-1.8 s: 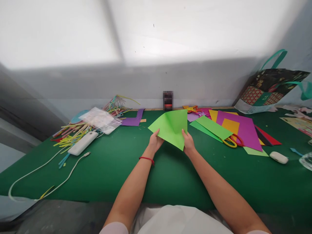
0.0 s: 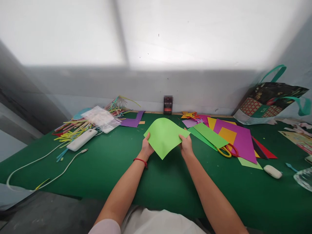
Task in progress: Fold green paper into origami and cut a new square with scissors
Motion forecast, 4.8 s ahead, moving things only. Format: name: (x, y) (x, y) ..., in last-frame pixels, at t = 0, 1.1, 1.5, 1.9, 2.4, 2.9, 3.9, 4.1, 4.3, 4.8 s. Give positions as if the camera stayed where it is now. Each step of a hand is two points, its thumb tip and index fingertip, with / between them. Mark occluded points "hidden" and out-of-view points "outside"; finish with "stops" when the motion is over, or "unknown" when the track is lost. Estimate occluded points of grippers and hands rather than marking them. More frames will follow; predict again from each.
large lime green paper sheet: (165, 136) (169, 145) (173, 144) (179, 136) (185, 127) (173, 136) (173, 149) (170, 144) (172, 142) (173, 140)
left hand: (150, 133)/(157, 131) (154, 139)/(158, 137) (154, 144)/(159, 139) (150, 132)/(155, 137) (165, 140)/(166, 138) (153, 129)/(155, 132) unknown
right hand: (179, 135)/(183, 128) (185, 132)/(183, 133) (185, 135)/(186, 134) unknown

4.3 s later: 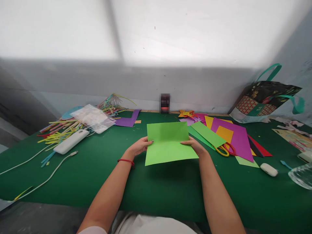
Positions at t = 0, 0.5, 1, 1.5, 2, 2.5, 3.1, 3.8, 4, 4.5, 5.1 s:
large lime green paper sheet: (169, 142) (170, 140) (160, 132) (154, 132) (159, 130) (163, 132) (167, 142) (171, 140) (169, 145) (169, 150) (185, 130)
left hand: (154, 142)/(155, 141) (150, 146)/(154, 135) (156, 139)/(151, 131) (153, 131)/(150, 129) (157, 133)/(155, 127) (148, 132)/(155, 130) (156, 148)/(158, 148) (165, 157)/(173, 150) (155, 134)/(164, 138) (168, 145)/(169, 145) (162, 141)/(168, 138)
right hand: (180, 143)/(178, 137) (182, 140)/(183, 136) (172, 143)/(176, 139) (174, 133)/(168, 132) (172, 133)/(172, 133) (180, 136)/(177, 134) (186, 139)/(188, 141) (186, 130)/(189, 130) (182, 133)/(186, 132) (174, 133)/(175, 133) (188, 128)/(188, 127)

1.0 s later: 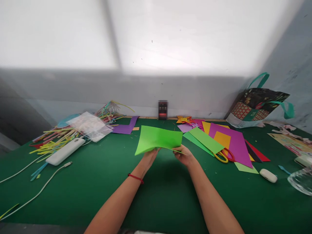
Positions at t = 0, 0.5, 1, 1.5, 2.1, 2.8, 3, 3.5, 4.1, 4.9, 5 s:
large lime green paper sheet: (159, 139) (153, 139) (157, 137) (162, 139) (166, 149) (170, 148) (168, 153) (168, 157) (183, 137) (159, 145) (159, 147)
left hand: (155, 147)/(150, 139) (152, 139)/(149, 136) (156, 140)/(154, 134) (147, 139)/(154, 137) (155, 156)/(156, 156) (164, 166)/(172, 158) (153, 142)/(163, 145) (167, 152)/(168, 152) (160, 150)/(167, 147) outside/(182, 203) (183, 197)/(195, 184)
right hand: (171, 150)/(175, 146) (173, 140)/(167, 139) (171, 140)/(170, 140) (179, 143)/(176, 141) (185, 147)/(187, 148) (184, 137)/(188, 136) (181, 140)/(185, 139) (173, 140)/(174, 140) (186, 135)/(187, 133) (163, 153)/(155, 155) unknown

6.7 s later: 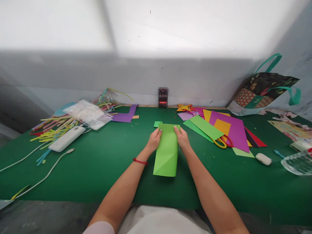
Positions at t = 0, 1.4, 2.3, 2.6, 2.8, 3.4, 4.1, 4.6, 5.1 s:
right hand: (173, 126)/(170, 127) (180, 124)/(173, 129) (180, 124)/(175, 130) (179, 124)/(178, 133) (179, 124)/(178, 132) (180, 124)/(180, 133) (173, 128)/(173, 135) (174, 127)/(172, 136) (180, 124)/(176, 132)

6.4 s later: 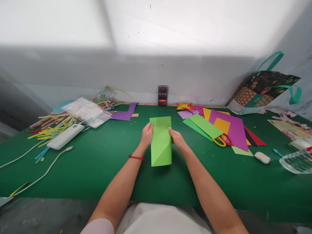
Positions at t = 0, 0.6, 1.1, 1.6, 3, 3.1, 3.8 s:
large lime green paper sheet: (161, 141) (160, 137) (156, 134) (156, 134) (159, 141) (161, 140) (171, 139)
left hand: (155, 123)/(158, 126) (151, 121)/(153, 126) (146, 120)/(149, 122) (144, 119)/(145, 125) (146, 118)/(154, 125) (153, 121)/(159, 128) (169, 132)/(171, 135)
right hand: (168, 127)/(166, 136) (164, 129)/(162, 137) (162, 132)/(161, 139) (161, 133)/(161, 140) (175, 131)/(175, 130) (178, 130)/(176, 131) (183, 121)/(178, 121)

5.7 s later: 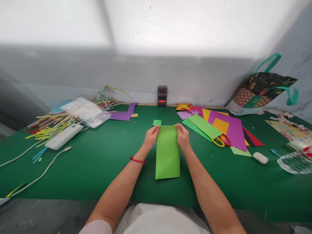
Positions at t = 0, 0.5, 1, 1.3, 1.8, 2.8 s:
large lime green paper sheet: (168, 151) (167, 151) (166, 146) (167, 142) stops
left hand: (162, 126)/(160, 133) (161, 126)/(161, 132) (161, 126)/(160, 131) (151, 122)/(153, 128) (165, 130)/(164, 124) (159, 126)/(158, 124)
right hand: (177, 124)/(173, 130) (177, 123)/(172, 131) (175, 125)/(177, 134) (181, 122)/(182, 131) (179, 123)/(180, 132) (178, 123)/(179, 132)

